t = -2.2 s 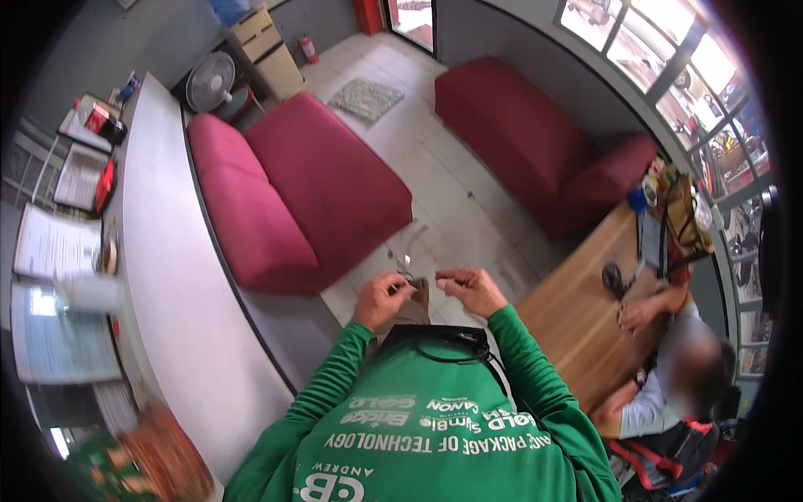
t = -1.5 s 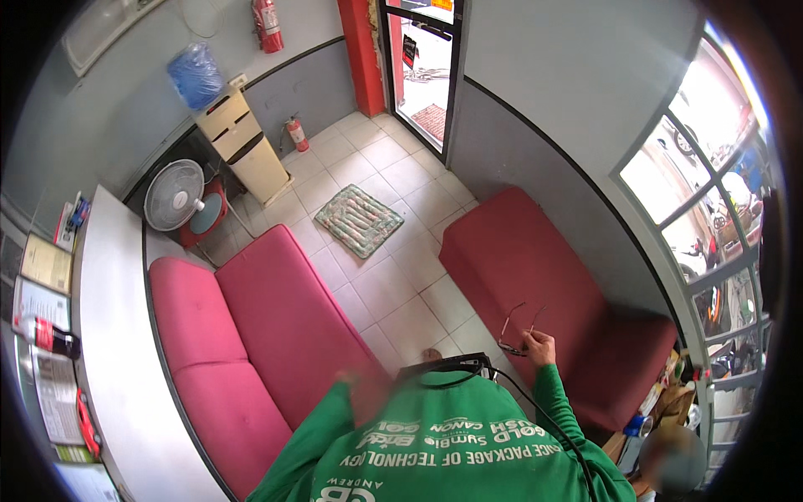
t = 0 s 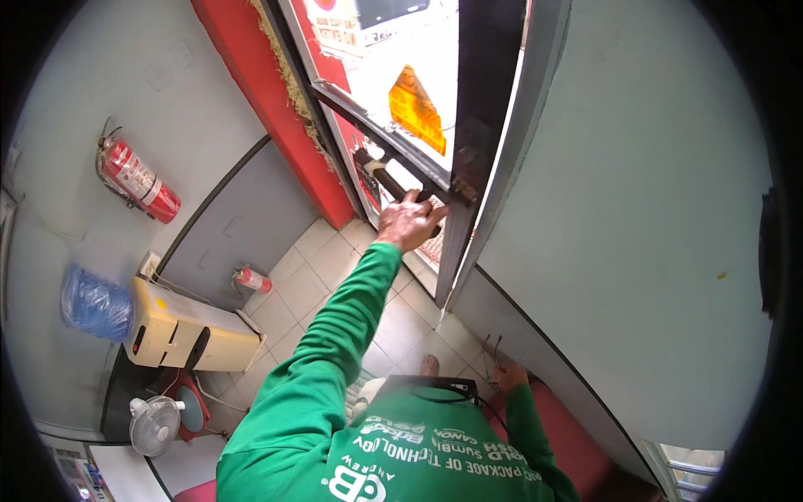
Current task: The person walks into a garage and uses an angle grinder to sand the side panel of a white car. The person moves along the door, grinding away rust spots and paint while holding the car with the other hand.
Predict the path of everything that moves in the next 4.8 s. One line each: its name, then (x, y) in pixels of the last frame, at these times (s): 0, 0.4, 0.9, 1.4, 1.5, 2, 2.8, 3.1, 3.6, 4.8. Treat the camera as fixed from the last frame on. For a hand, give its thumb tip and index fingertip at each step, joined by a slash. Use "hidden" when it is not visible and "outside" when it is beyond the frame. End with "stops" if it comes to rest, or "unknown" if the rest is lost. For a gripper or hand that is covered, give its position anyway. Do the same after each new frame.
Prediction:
thin-framed eyeglasses: (491, 358) (435, 307) (401, 249) (493, 238) (494, 252) (547, 187) (608, 122) (620, 108) (639, 82) (677, 125)
metal-framed glass door: (395, 119) (237, 196) (287, 121) (287, 121) (287, 121) hidden hidden hidden hidden hidden
left hand: (425, 223)/(423, 216) (272, 316)/(271, 313) (331, 326)/(333, 335) (346, 203)/(347, 204) (355, 183)/(355, 185) (463, 146)/(459, 149) (550, 91)/(549, 94) (563, 84)/(560, 87) (635, 77)/(635, 78) (674, 120)/(673, 120)
right hand: (492, 371)/(495, 371) (439, 316)/(439, 316) (406, 250)/(409, 250) (486, 240)/(485, 247) (489, 250)/(489, 257) (547, 185)/(545, 190) (586, 142)/(584, 146) (616, 104)/(615, 108) (641, 82)/(640, 83) (676, 145)/(674, 148)

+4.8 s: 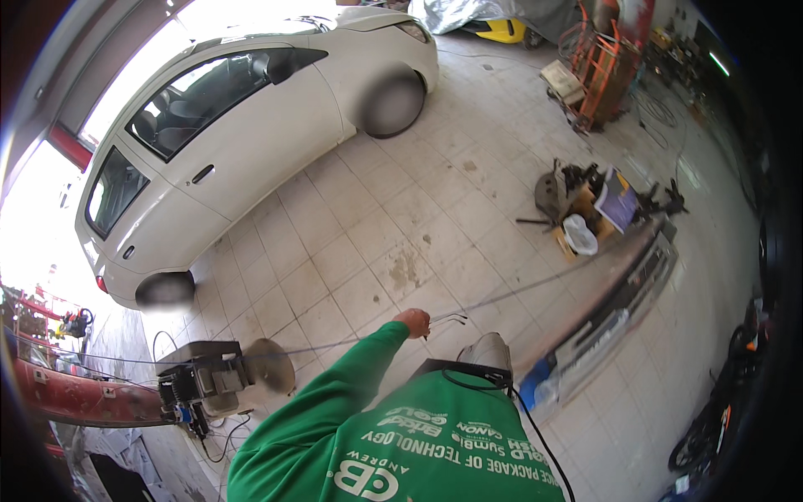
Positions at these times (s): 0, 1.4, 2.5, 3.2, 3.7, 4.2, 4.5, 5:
thin-framed eyeglasses: (442, 323) outside outside outside outside (345, 9) hidden hidden
left hand: (426, 331)/(421, 328) (426, 1)/(425, 4) outside outside/(384, 0) outside (346, 8)/(347, 9) (340, 22)/(343, 21) (332, 29)/(335, 29)
right hand: (513, 419)/(513, 418) (518, 98)/(519, 103) (479, 30)/(480, 33) outside outside outside outside (304, 8)/(304, 10)

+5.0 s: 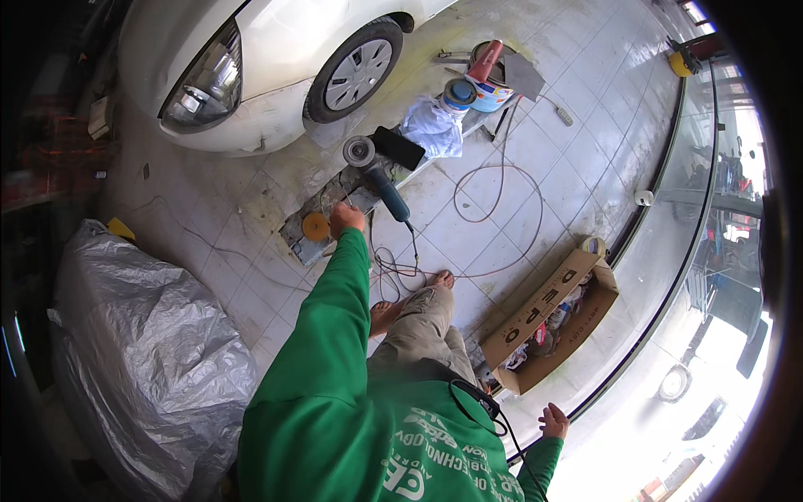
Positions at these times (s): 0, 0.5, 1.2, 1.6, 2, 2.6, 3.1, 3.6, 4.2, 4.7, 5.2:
corded angle grinder with orange disc: (380, 182) (380, 182) (402, 206) (567, 179) (635, 61) hidden outside outside outside outside (574, 5)
left hand: (354, 208)/(349, 211) (368, 194)/(353, 203) (402, 197)/(389, 201) (574, 184)/(562, 190) (640, 64)/(636, 73) (597, 88)/(593, 94) (595, 12)/(584, 12) (545, 82)/(535, 87) (563, 111)/(562, 115) (557, 120)/(557, 126) (552, 89)/(547, 95)
right hand: (544, 407)/(547, 402) (576, 323)/(576, 315) (652, 199)/(649, 187) (687, 87)/(678, 76) (634, 57)/(615, 67) unknown

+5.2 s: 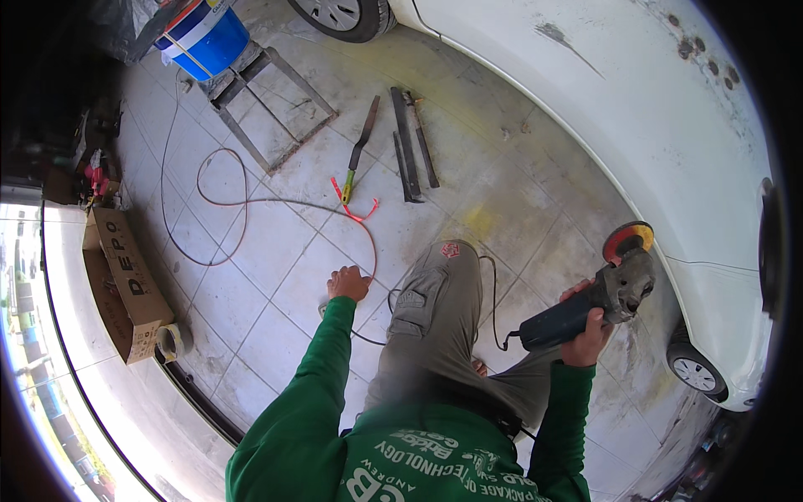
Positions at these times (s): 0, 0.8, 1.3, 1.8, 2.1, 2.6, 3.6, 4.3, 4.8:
corded angle grinder with orange disc: (592, 305) (570, 192) (637, 168) (635, 78) (649, 98) (623, 143) (545, 34) outside outside
left hand: (373, 282)/(362, 274) (565, 191)/(562, 162) (636, 160)/(629, 159) (647, 123)/(632, 85) (673, 115)/(650, 95) (601, 108)/(630, 145) (569, 74)/(557, 57) (540, 25)/(524, 12) (531, 7)/outside
right hand: (594, 307)/(592, 279) (538, 264)/(551, 220) (598, 232)/(632, 188) (661, 173)/(700, 138) (616, 193)/(642, 148) (573, 212)/(603, 182) unknown

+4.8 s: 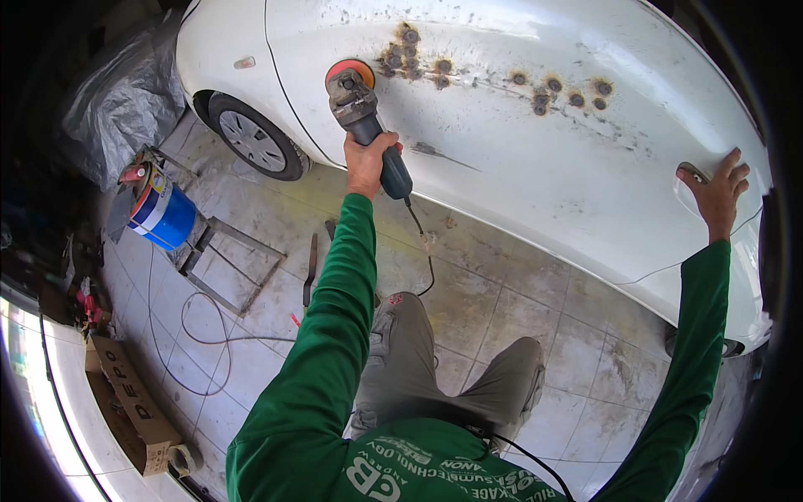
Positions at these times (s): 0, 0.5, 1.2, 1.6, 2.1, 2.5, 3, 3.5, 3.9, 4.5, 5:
corded angle grinder with orange disc: (365, 128) (378, 134) (385, 137) (365, 135) (357, 121) (367, 129) (411, 133) (412, 131) (413, 125) (361, 116) (391, 118)
left hand: (400, 139)/(388, 132) (411, 148)/(398, 141) (405, 160)/(389, 148) (393, 146)/(379, 140) (391, 132)/(377, 126) (397, 143)/(382, 134) (428, 159)/(412, 145) (433, 157)/(418, 145) (438, 149)/(421, 138) (396, 127)/(380, 120) (415, 140)/(399, 127)

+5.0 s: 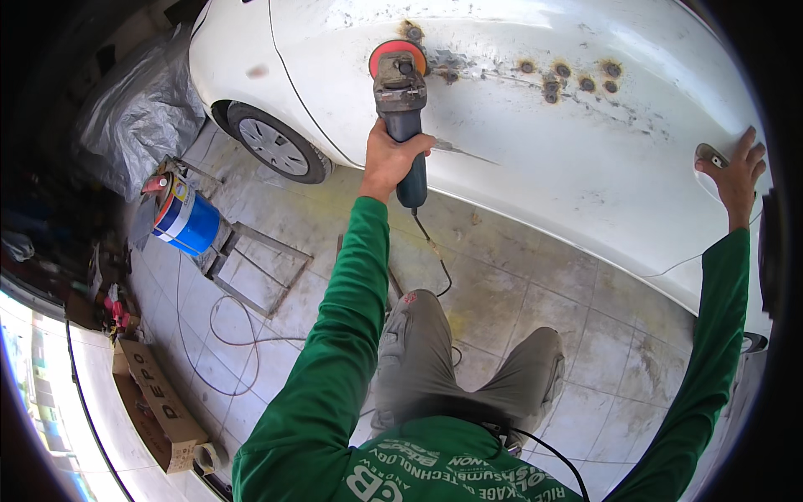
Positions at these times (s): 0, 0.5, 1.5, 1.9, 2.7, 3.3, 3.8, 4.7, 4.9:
corded angle grinder with orange disc: (401, 118) (403, 114) (390, 102) (407, 97) (420, 103) (403, 107) (389, 111) (402, 99) (405, 106)
left hand: (427, 138)/(410, 127) (428, 134)/(411, 124) (421, 117)/(402, 109) (431, 117)/(413, 107) (444, 128)/(424, 113) (430, 131)/(411, 118) (416, 129)/(399, 121) (432, 119)/(414, 110) (434, 124)/(416, 114)

